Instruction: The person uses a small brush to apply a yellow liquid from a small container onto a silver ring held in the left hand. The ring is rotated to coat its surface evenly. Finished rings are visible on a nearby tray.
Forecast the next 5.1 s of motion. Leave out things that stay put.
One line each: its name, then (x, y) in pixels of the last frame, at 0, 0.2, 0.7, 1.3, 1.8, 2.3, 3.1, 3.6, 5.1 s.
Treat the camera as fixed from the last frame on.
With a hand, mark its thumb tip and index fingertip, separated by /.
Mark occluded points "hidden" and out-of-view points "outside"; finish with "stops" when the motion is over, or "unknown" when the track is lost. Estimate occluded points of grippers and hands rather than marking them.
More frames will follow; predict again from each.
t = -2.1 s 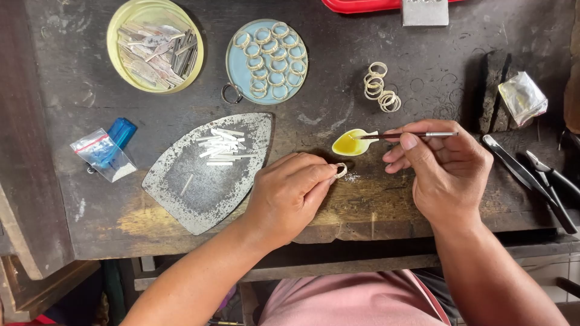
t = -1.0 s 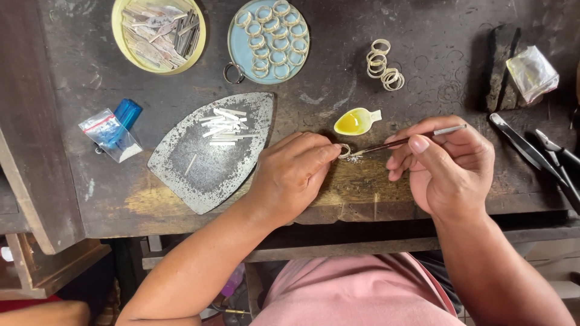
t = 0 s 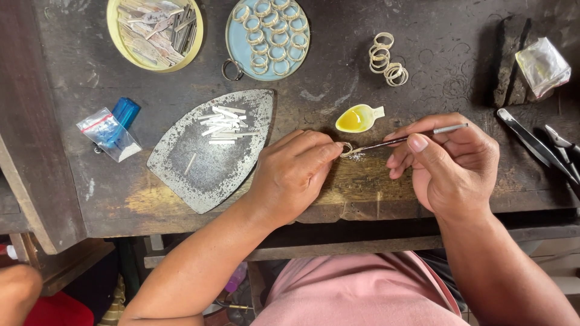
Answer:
small red-handled brush: (405, 139) (405, 139) (407, 139) (425, 121) (413, 117) (424, 129) (408, 141) stops
right hand: (411, 137)/(406, 136) (410, 138)/(406, 139) (411, 137)/(405, 136) (426, 120)/(423, 117) (411, 117)/(414, 114) (428, 127)/(423, 126) (407, 140)/(406, 135) (407, 143)/(405, 135) (414, 144)/(417, 138)

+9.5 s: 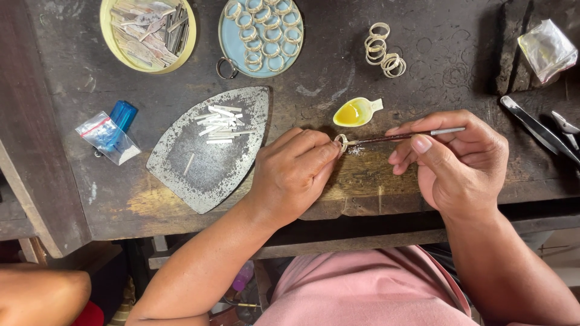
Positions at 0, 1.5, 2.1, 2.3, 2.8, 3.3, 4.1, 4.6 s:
right hand: (414, 139)/(414, 132) (415, 138)/(414, 133) (415, 138)/(415, 134) (415, 137)/(412, 134) (415, 138)/(412, 135) (417, 136)/(414, 135) (416, 140)/(414, 136) (428, 136)/(426, 136)

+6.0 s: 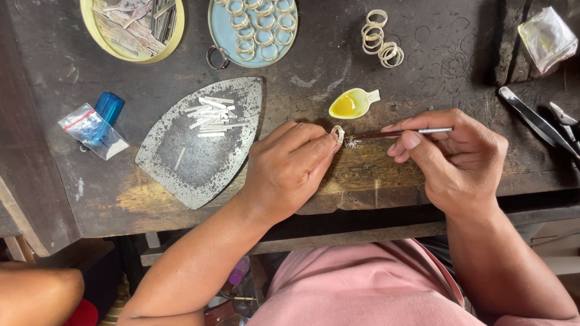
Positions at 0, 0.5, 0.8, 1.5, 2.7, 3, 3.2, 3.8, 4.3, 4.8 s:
small red-handled brush: (401, 133) (416, 130) (407, 129) stops
right hand: (404, 131)/(404, 129) (433, 132)/(425, 126) (425, 134)/(416, 125) (419, 135)/(417, 123) (421, 129)/(416, 125) stops

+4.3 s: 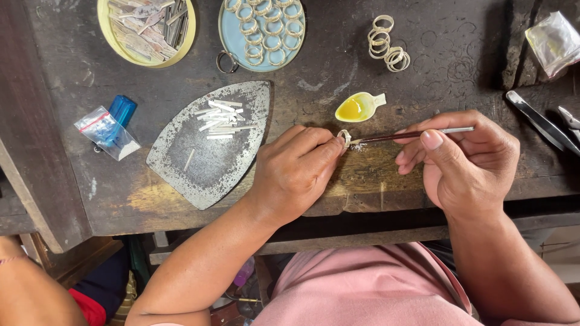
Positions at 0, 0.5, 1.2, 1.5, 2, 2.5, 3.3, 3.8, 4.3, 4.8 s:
right hand: (425, 134)/(420, 133) (424, 133)/(420, 131) (434, 130)/(432, 129) (427, 127)/(425, 129) (425, 128)/(425, 129) (430, 133)/(424, 130) (423, 133)/(418, 129) (422, 135)/(417, 131) (421, 134)/(418, 132) (426, 134)/(422, 130)

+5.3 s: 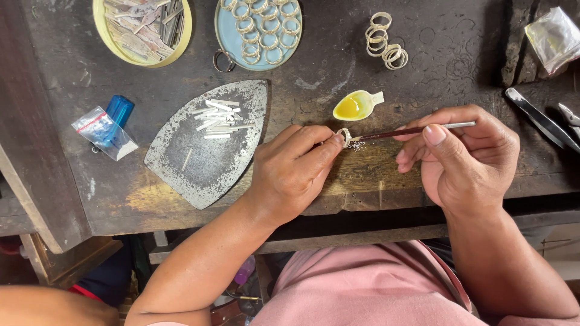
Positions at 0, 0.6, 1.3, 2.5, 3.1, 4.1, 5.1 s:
silver ring: (343, 138) (344, 137) (343, 138) (344, 138) (340, 135) (346, 158) (359, 180)
small red-handled brush: (413, 131) (415, 133) (420, 129) (414, 132) (424, 130) (373, 147) (404, 180)
left hand: (337, 137)/(338, 142) (339, 137)/(337, 142) (340, 140)/(339, 144) (338, 138)/(342, 140) (340, 145)/(336, 145) (347, 168)/(345, 163) (351, 181)/(355, 150)
right hand: (429, 130)/(422, 127) (432, 132)/(425, 130) (443, 125)/(433, 125) (432, 128)/(425, 129) (448, 127)/(439, 129) (361, 160)/(351, 154) (361, 168)/(354, 165)

